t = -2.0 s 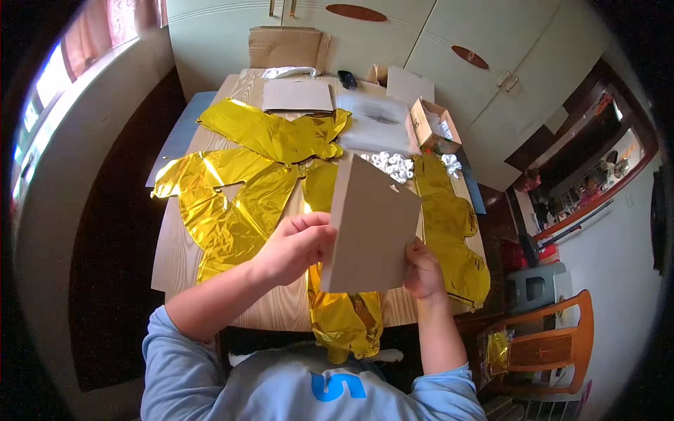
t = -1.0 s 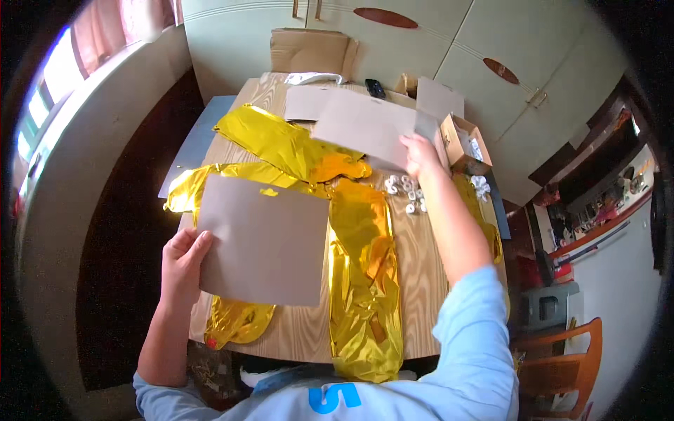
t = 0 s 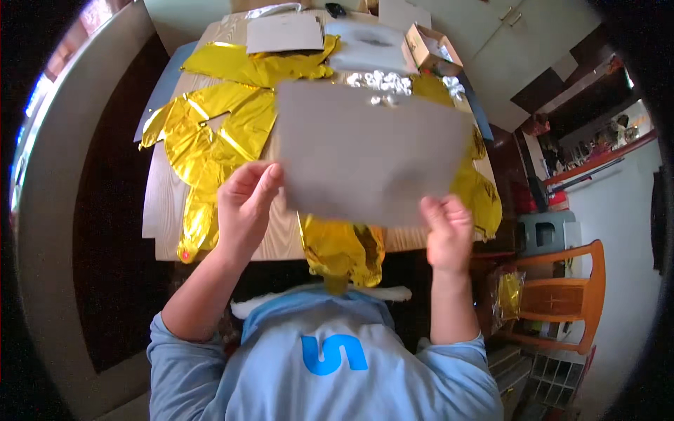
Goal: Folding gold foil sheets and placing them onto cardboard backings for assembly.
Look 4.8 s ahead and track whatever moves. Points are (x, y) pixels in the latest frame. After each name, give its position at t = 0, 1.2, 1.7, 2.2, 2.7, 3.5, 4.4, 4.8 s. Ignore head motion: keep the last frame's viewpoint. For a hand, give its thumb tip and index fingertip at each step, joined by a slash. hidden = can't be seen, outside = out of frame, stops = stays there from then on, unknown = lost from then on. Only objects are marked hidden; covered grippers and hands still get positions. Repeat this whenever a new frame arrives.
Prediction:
cardboard backing card with FALL print: (369, 153) (342, 200) (350, 206) (349, 212) (344, 206) (356, 242) (341, 234) (334, 228)
long gold foil balloon sheet: (339, 240) (339, 240) (339, 240) (349, 267) (349, 233) (348, 204) (344, 219) (334, 212)
left hand: (276, 178)/(281, 169) (303, 261)/(322, 227) (306, 257)/(324, 233) (307, 259)/(322, 240) (310, 255)/(311, 253) (329, 282)/(351, 261) (276, 259)/(309, 240) (313, 279)/(319, 253)
right hand: (428, 202)/(425, 206) (378, 261)/(372, 249) (386, 258)/(381, 245) (386, 254)/(387, 244) (363, 273)/(372, 260) (398, 256)/(387, 248) (372, 272)/(365, 269) (371, 270)/(369, 272)

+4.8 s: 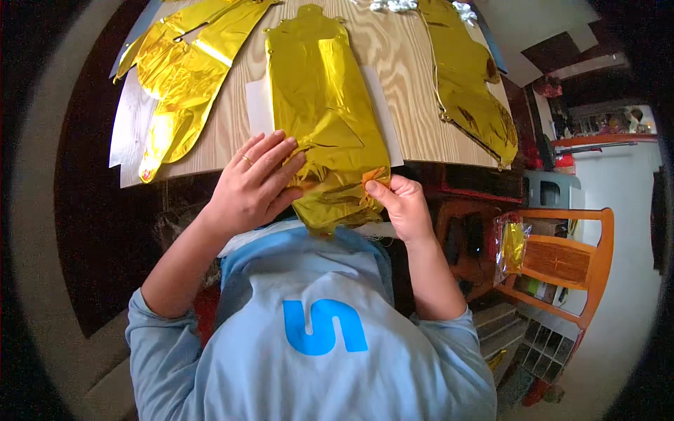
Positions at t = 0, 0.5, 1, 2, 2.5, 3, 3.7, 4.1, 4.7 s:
cardboard backing card with FALL print: (321, 126) (320, 125) (320, 123) (330, 56) (327, 100) (330, 95) (330, 95) (330, 95) (322, 128)
long gold foil balloon sheet: (324, 121) (321, 109) (321, 97) (335, 51) (331, 74) (331, 67) (334, 65) (340, 57) (333, 94)
left hand: (294, 191)/(302, 156) (293, 188)/(301, 155) (294, 189)/(300, 157) (268, 97)/(288, 69) (272, 156)/(295, 135) (283, 154)/(303, 121) (362, 117)/(382, 80) (337, 143)/(344, 81) (299, 180)/(318, 152)
right hand: (367, 183)/(364, 188) (359, 177)/(357, 150) (368, 169)/(360, 150) (408, 116)/(407, 89) (380, 154)/(375, 129) (316, 184)/(291, 150) (319, 182)/(288, 151) (336, 179)/(324, 147) (387, 157)/(388, 172)

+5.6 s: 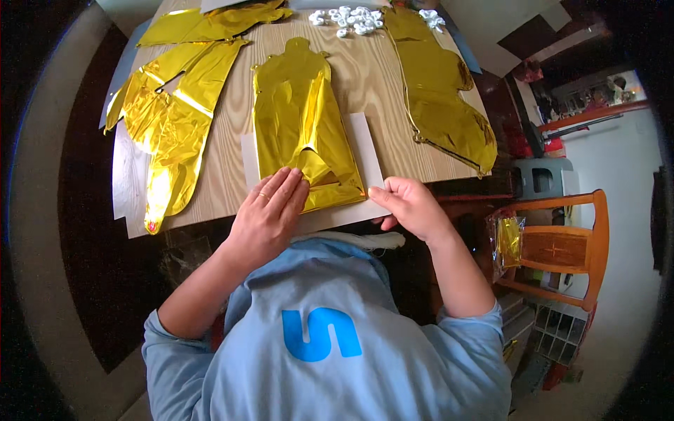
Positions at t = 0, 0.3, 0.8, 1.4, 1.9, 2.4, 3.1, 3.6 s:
cardboard backing card with FALL print: (314, 176) (308, 179) (308, 179) (312, 182) (303, 216) (312, 241) (318, 267) (328, 303)
long gold foil balloon sheet: (303, 132) (302, 131) (304, 128) (311, 138) (301, 178) (311, 199) (318, 222) (328, 306)
left hand: (291, 215)/(305, 182) (296, 224)/(308, 184) (293, 204)/(290, 151) (288, 210)/(286, 157) (254, 208)/(224, 150) (274, 228)/(236, 163) (264, 241)/(266, 203) (263, 306)/(254, 299)
right hand: (370, 191)/(382, 203) (344, 202)/(356, 164) (312, 213)/(319, 159) (363, 202)/(351, 196) (364, 246)/(352, 237) (354, 226)/(348, 201) (372, 228)/(371, 182) (400, 289)/(402, 278)

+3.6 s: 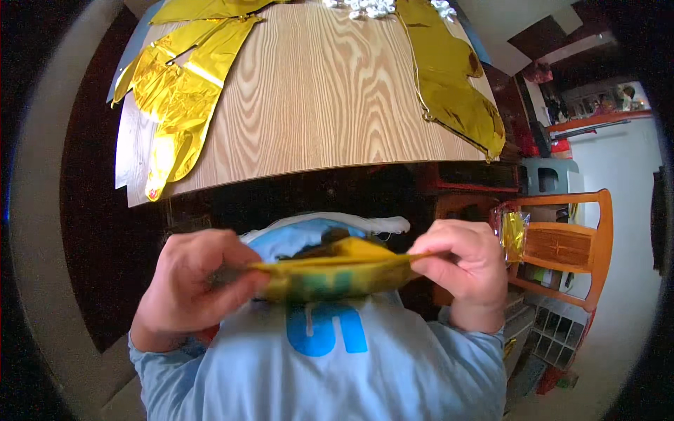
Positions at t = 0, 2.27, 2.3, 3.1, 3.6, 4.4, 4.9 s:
cardboard backing card with FALL print: (332, 269) (320, 162) (319, 162) (329, 158) (329, 161) (316, 139) (309, 142)
long gold foil balloon sheet: (332, 272) (321, 146) (320, 146) (328, 142) (328, 144) (315, 121) (310, 122)
left hand: (261, 270)/(252, 262) (355, 154)/(345, 93) (357, 156)/(348, 92) (333, 88)/(316, 98) (331, 92)/(312, 102) (322, 144)/(309, 94) (303, 141)/(299, 93)
right hand: (409, 259)/(412, 247) (363, 177)/(358, 170) (363, 177)/(358, 170) (370, 178)/(369, 168) (377, 175)/(376, 162) (367, 151)/(377, 148) (307, 130)/(330, 89)

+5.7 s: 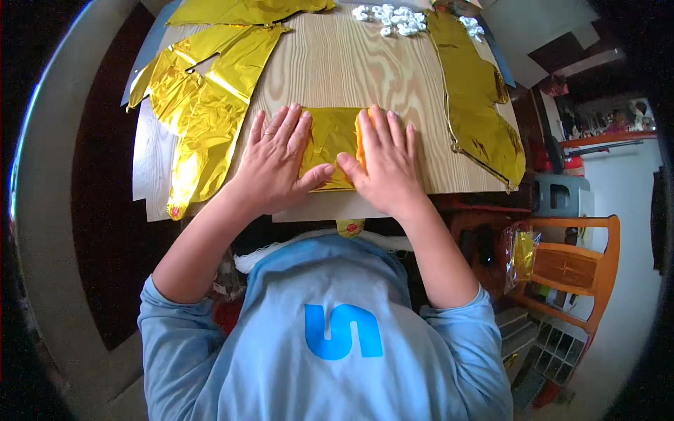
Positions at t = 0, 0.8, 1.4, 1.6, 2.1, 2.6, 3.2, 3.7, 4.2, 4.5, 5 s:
cardboard backing card with FALL print: (337, 171) (337, 173) (510, 74) (395, 65) (331, 137) stops
long gold foil balloon sheet: (332, 148) (342, 148) (342, 152) (342, 152) (335, 143) (339, 146) (346, 143) (347, 142) (348, 144) (347, 127) (352, 141)
small white ribbon roll: hidden hidden hidden hidden (383, 31) (383, 31) (383, 31) (385, 34) (424, 118) (367, 142) (349, 142)
left hand: (326, 168)/(302, 114) (338, 161)/(315, 111) (339, 172)/(314, 115) (339, 172)/(315, 115) (334, 158)/(306, 106) (330, 169)/(310, 103) (317, 183)/(331, 159) (310, 175)/(322, 148) (304, 160)/(312, 138) (300, 132)/(303, 120) (305, 136)/(310, 123)
right hand: (347, 154)/(372, 111) (396, 206)/(384, 204) (537, 146)/(532, 138) (434, 116)/(433, 116) (389, 118)/(397, 105) (364, 113)/(352, 91) (370, 120)/(359, 96) (385, 36)/(388, 33) (422, 125)/(424, 123) (376, 158)/(380, 149) (390, 198)/(381, 181)

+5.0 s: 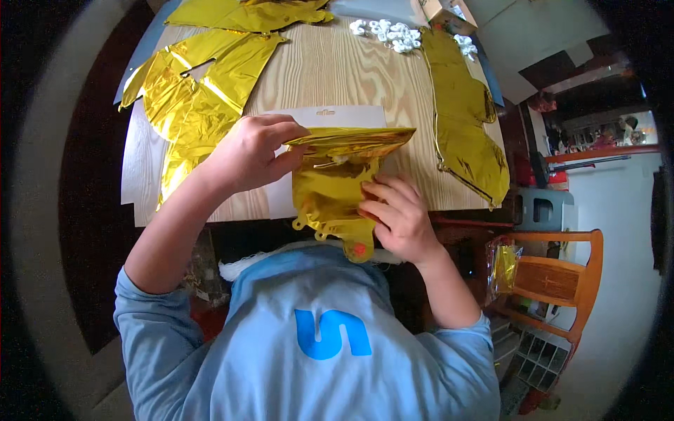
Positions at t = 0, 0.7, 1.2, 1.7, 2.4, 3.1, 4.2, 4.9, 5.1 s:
long gold foil balloon sheet: (342, 158) (338, 149) (330, 156) (325, 158) (321, 162) (318, 158) (319, 157) (328, 160) (328, 160)
left hand: (297, 151)/(303, 138) (299, 177)/(310, 163) (308, 181)/(301, 127) (299, 140)/(290, 107) (284, 127)/(286, 103) (304, 149)/(299, 115) (323, 184)/(296, 126) (328, 191)/(304, 136) (327, 191)/(302, 139)
right hand: (376, 215)/(368, 198) (403, 143)/(414, 123) (342, 166)/(352, 118) (339, 163)/(349, 119) (334, 166)/(340, 120) (323, 167)/(338, 119) (325, 159)/(344, 113) (378, 3)/(393, 4) (381, 5)/(391, 8)

